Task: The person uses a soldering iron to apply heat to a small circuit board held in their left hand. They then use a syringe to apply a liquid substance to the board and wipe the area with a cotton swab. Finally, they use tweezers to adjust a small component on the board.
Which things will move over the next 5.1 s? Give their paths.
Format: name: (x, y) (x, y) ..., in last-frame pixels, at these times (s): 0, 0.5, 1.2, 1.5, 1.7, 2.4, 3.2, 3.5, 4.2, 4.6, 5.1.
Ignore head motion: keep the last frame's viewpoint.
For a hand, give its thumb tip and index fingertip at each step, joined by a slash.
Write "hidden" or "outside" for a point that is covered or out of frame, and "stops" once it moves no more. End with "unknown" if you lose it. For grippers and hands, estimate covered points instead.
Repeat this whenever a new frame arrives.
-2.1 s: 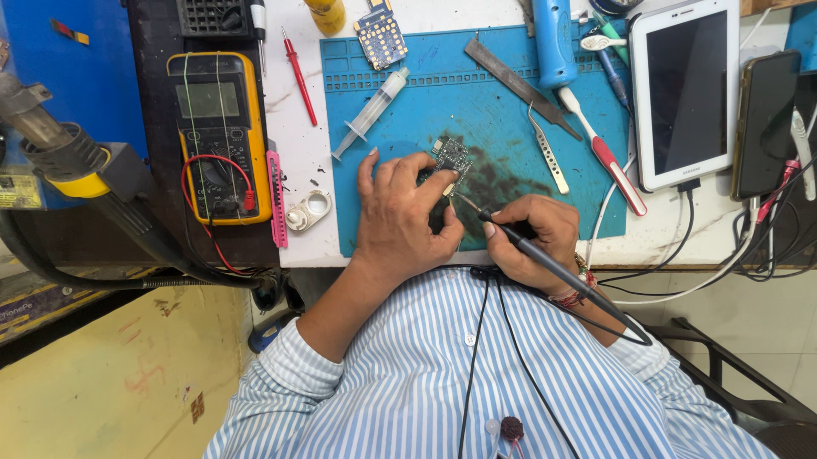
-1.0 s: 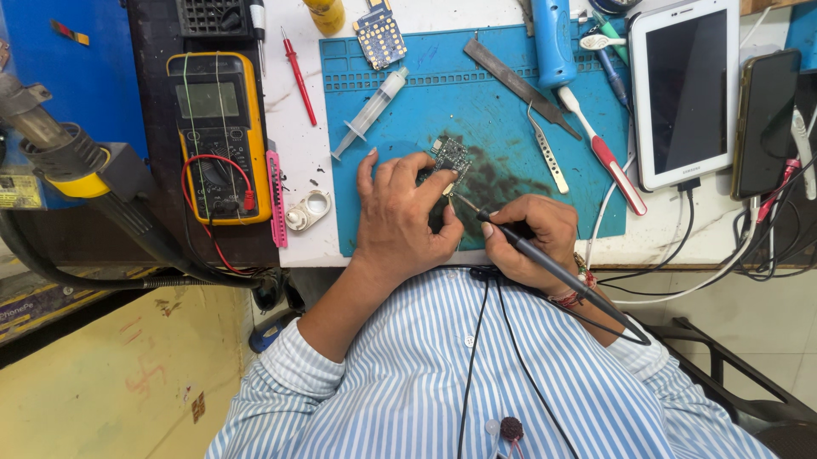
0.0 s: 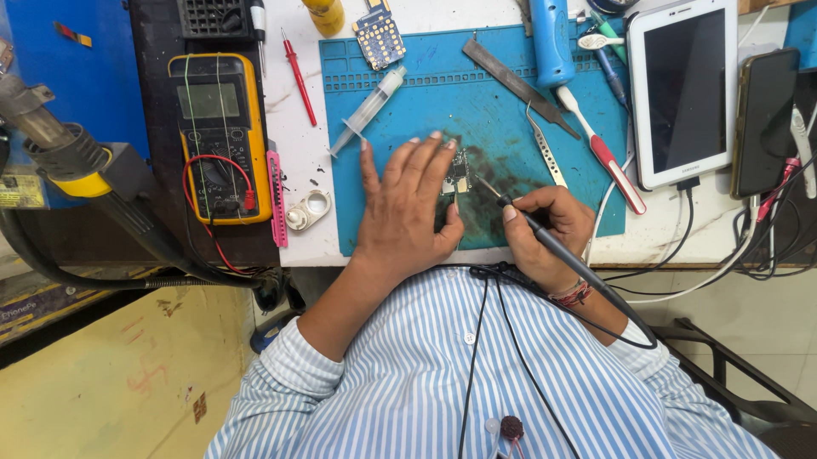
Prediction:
black soldering iron: (550, 242) (542, 241) (539, 240) (539, 240) (539, 240) (540, 240) (539, 240) (544, 242) (536, 222) stops
small dark green circuit board: (456, 168) (444, 169) (443, 168) (443, 168) (443, 168) (443, 168) (443, 168) (443, 166) (448, 177) (444, 183) (444, 183)
clear plastic syringe: (369, 110) (369, 110) (369, 110) (369, 110) (369, 110) (369, 110) (369, 110) (369, 110) (369, 110) (372, 112) (404, 171)
curved metal tweezers: (545, 148) (545, 148) (545, 148) (545, 148) (545, 148) (545, 148) (545, 148) (545, 148) (545, 148) (553, 162) (548, 181)
left hand: (455, 208)/(444, 145) (457, 207)/(449, 180) (456, 206)/(449, 183) (456, 207)/(450, 182) (456, 206)/(449, 182) (456, 206)/(449, 182) (455, 206)/(449, 182) (454, 205)/(448, 181) (444, 206)/(436, 177) (387, 133)/(359, 100) (408, 185)/(396, 162)
right hand: (512, 207)/(521, 205) (501, 209)/(513, 206) (498, 209)/(510, 207) (497, 210)/(509, 206) (498, 210)/(510, 208) (499, 210)/(510, 207) (498, 209)/(509, 208) (502, 205)/(513, 201) (545, 174)/(541, 154) (556, 168)/(569, 161) (556, 186)/(567, 182)

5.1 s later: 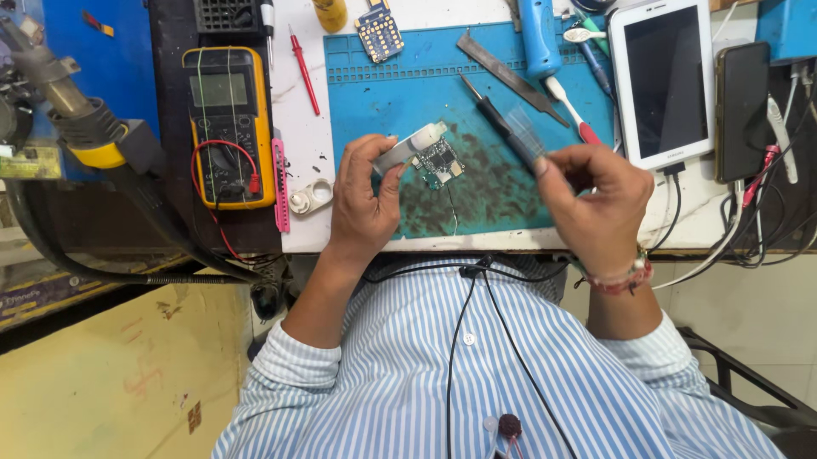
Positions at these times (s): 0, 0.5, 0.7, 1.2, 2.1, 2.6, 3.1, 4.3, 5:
black soldering iron: (509, 136) (509, 136) (509, 136) (509, 136) (509, 136) (509, 136) (509, 136) (490, 120) (583, 57)
clear plastic syringe: (400, 153) (402, 154) (404, 155) (404, 154) (379, 125) (377, 133) stops
curved metal tweezers: (531, 143) (522, 151) (516, 150) (515, 150) (497, 189) (495, 189) (496, 191) (497, 56) (497, 56)
left hand: (404, 164)/(392, 140) (399, 165)/(392, 142) (400, 165)/(394, 142) (398, 166)/(394, 143) (417, 168)/(403, 143) (443, 187)/(435, 174) stops
right hand: (543, 161)/(553, 157) (523, 160)/(524, 145) (518, 154)/(515, 143) (514, 152)/(511, 141) (489, 183)/(495, 179) (484, 184)/(493, 183) (483, 184)/(492, 182) (514, 157)/(510, 142) (588, 135)/(622, 89)

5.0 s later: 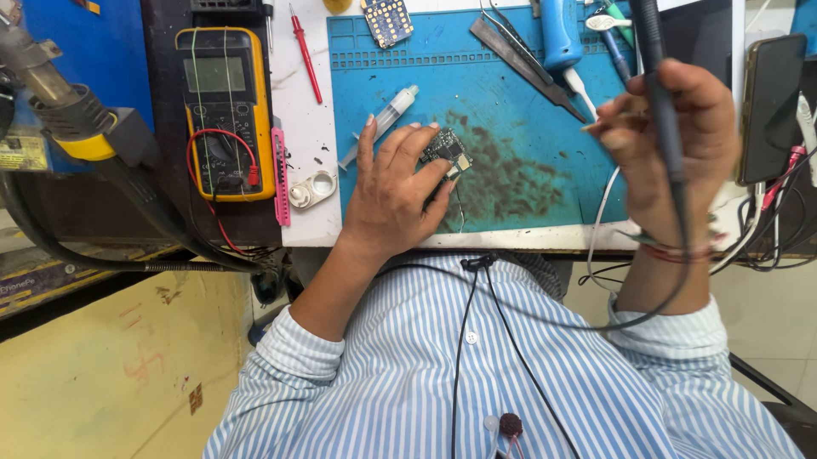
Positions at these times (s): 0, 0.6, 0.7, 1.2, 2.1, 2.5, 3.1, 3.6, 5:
black soldering iron: (656, 77) (544, 218) (542, 220) (536, 215) stops
right hand: (615, 137)/(658, 88) (513, 195)/(522, 184) (507, 197)/(517, 188) (501, 196)/(512, 188) stops

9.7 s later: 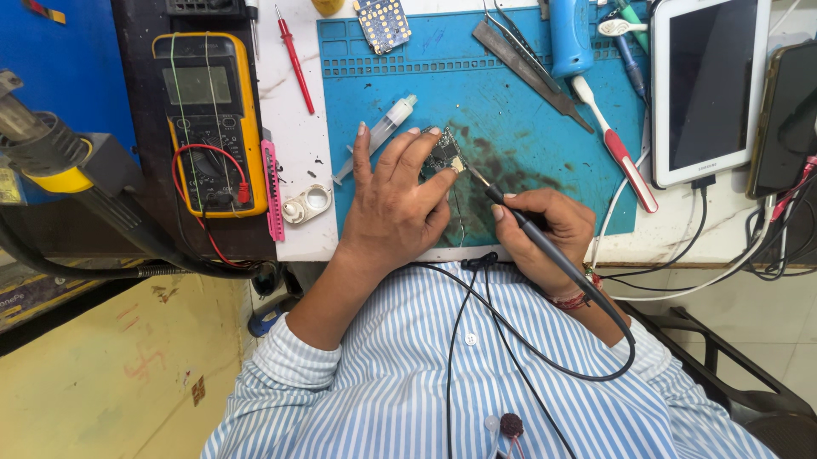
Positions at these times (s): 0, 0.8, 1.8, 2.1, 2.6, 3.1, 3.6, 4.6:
left hand: (446, 196)/(449, 174) (444, 197)/(449, 175) (445, 196)/(450, 174) (447, 191)/(438, 154) (438, 193)/(446, 163) (440, 194)/(445, 176) stops

